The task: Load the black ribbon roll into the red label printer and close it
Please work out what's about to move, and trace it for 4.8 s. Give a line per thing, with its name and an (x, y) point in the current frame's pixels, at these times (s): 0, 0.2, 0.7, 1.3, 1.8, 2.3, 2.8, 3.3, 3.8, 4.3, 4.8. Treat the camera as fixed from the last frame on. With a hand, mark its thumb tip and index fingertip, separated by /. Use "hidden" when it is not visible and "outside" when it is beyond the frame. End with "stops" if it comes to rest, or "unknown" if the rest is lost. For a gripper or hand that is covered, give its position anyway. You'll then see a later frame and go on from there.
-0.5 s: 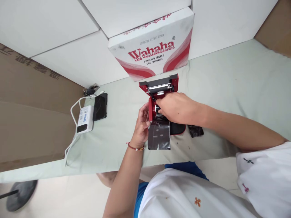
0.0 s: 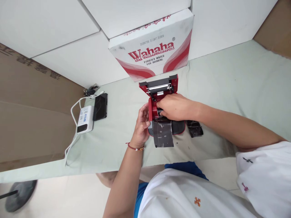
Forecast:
black ribbon roll: (163, 113) (164, 114) (167, 127) (167, 127) (167, 127) (166, 113) (164, 112) (164, 112) (204, 109) (200, 111) (214, 112)
left hand: (150, 122)/(149, 103) (150, 121)/(149, 104) (146, 122)/(141, 102) (134, 115)/(152, 115) (149, 121)/(145, 106) (152, 122)/(140, 102) (153, 122)/(147, 104) (153, 122)/(148, 104) (154, 122)/(148, 102) (154, 121)/(151, 101) (154, 120)/(151, 101)
right hand: (163, 111)/(163, 111) (164, 114)/(165, 116) (171, 89)/(161, 82) (177, 121)/(182, 120) (184, 121)/(182, 122) (184, 134)/(181, 143) (167, 112)/(167, 111) (169, 111)/(165, 112) (207, 112)/(201, 104) (198, 106)/(192, 101) (212, 119)/(203, 109)

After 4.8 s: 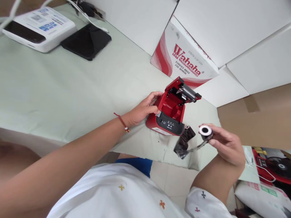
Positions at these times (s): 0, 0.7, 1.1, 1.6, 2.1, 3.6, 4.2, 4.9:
red label printer: (170, 112) (168, 110) (172, 109) (171, 105) (171, 108) (172, 113) (171, 114) (169, 114)
black ribbon roll: (206, 133) (170, 114) (171, 115) (172, 115) (168, 115) (176, 114) stops
left hand: (160, 112)/(165, 95) (159, 112)/(165, 95) (164, 128)/(172, 110) (166, 137)/(173, 130) (169, 142)/(174, 133) (159, 111)/(167, 110) (161, 110)/(164, 107) (161, 106)/(163, 88)
right hand: (204, 137)/(200, 128) (174, 111)/(168, 107) (172, 113)/(167, 106) (171, 113)/(168, 106) (205, 102)/(209, 91) (183, 123)/(176, 122) (182, 124)/(175, 120) (180, 125)/(176, 120)

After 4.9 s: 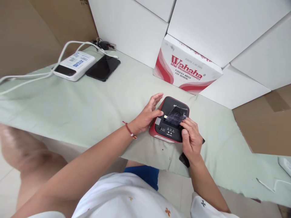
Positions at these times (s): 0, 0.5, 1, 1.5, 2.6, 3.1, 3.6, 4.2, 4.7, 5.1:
black ribbon roll: (175, 117) (174, 126) (168, 132) (175, 116) (212, 121) (197, 140) (210, 148) (171, 123) (173, 124) (173, 132)
left hand: (163, 112)/(164, 95) (163, 118)/(168, 98) (158, 122)/(162, 92) (160, 120)/(167, 99) (159, 119)/(168, 101) (159, 119)/(167, 100) (160, 119)/(167, 101) (159, 119)/(167, 99) (160, 119)/(167, 100) (158, 119)/(165, 96)
right hand: (183, 131)/(178, 125) (182, 143)/(183, 125) (179, 142)/(172, 138) (186, 119)/(183, 124) (208, 128)/(208, 118) (197, 132)/(197, 128) (209, 147)/(205, 138) (173, 115)/(168, 111) (172, 117)/(166, 113) (197, 99)/(199, 88)

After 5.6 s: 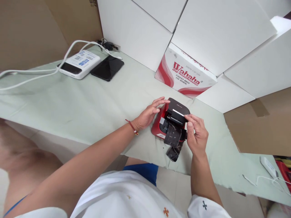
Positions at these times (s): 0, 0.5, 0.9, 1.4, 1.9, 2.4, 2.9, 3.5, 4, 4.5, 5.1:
black ribbon roll: (174, 132) (174, 132) (174, 132) (169, 124) (173, 122) (191, 124) (190, 138) (190, 127) (172, 121) stops
left hand: (159, 112)/(169, 104) (163, 116)/(166, 116) (161, 121)/(167, 102) (162, 121)/(166, 96) (161, 120)/(168, 103) (161, 120)/(168, 103) (161, 119)/(168, 103) (161, 120)/(168, 103) (161, 120)/(169, 103) (161, 119)/(169, 103) (161, 119)/(169, 100)
right hand: (188, 123)/(183, 117) (185, 125)/(177, 125) (186, 129)/(179, 127) (180, 135)/(173, 138) (175, 120)/(172, 118) (193, 129)/(191, 121) (190, 136)/(188, 131) (194, 131)/(188, 124) (175, 120)/(168, 117) (174, 120)/(169, 120) (194, 106)/(194, 97)

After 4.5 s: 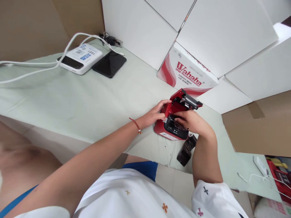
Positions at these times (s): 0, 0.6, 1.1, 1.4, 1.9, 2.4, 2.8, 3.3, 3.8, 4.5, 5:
black ribbon roll: (176, 122) (177, 123) (177, 123) (177, 123) (177, 123) (174, 128) (174, 128) (174, 122) (176, 119) (187, 143) (191, 140)
left hand: (165, 119)/(172, 103) (165, 119)/(172, 100) (167, 108)/(174, 109) (168, 107)/(172, 116) (165, 122)/(170, 115) (164, 121)/(171, 101) (163, 121)/(171, 98) (166, 120)/(172, 99) (163, 119)/(171, 101) stops
right hand: (177, 120)/(172, 119) (198, 107)/(197, 98) (191, 126)/(184, 118) (189, 128)/(181, 123) (184, 132)/(182, 120) (182, 139)/(177, 134) (182, 136)/(177, 132) (183, 117)/(180, 114) (178, 120)/(176, 116) (187, 142)/(185, 139) (197, 138)/(197, 135)

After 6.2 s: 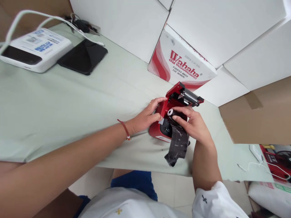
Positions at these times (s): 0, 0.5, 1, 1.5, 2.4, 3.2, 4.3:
black ribbon roll: (176, 116) (175, 120) (170, 121) (176, 138) (180, 138) (179, 138) (184, 115)
left hand: (162, 118)/(169, 100) (160, 145)/(174, 134) (165, 141)/(174, 142) (165, 143)/(175, 141) (152, 130)/(170, 122) (148, 127)/(161, 128) (149, 132)/(164, 125)
right hand: (174, 117)/(171, 110) (173, 117)/(166, 114) (208, 110)/(205, 100) (200, 121)/(185, 117) (196, 120)/(183, 120) (208, 138)/(187, 133) (189, 121)/(185, 112)

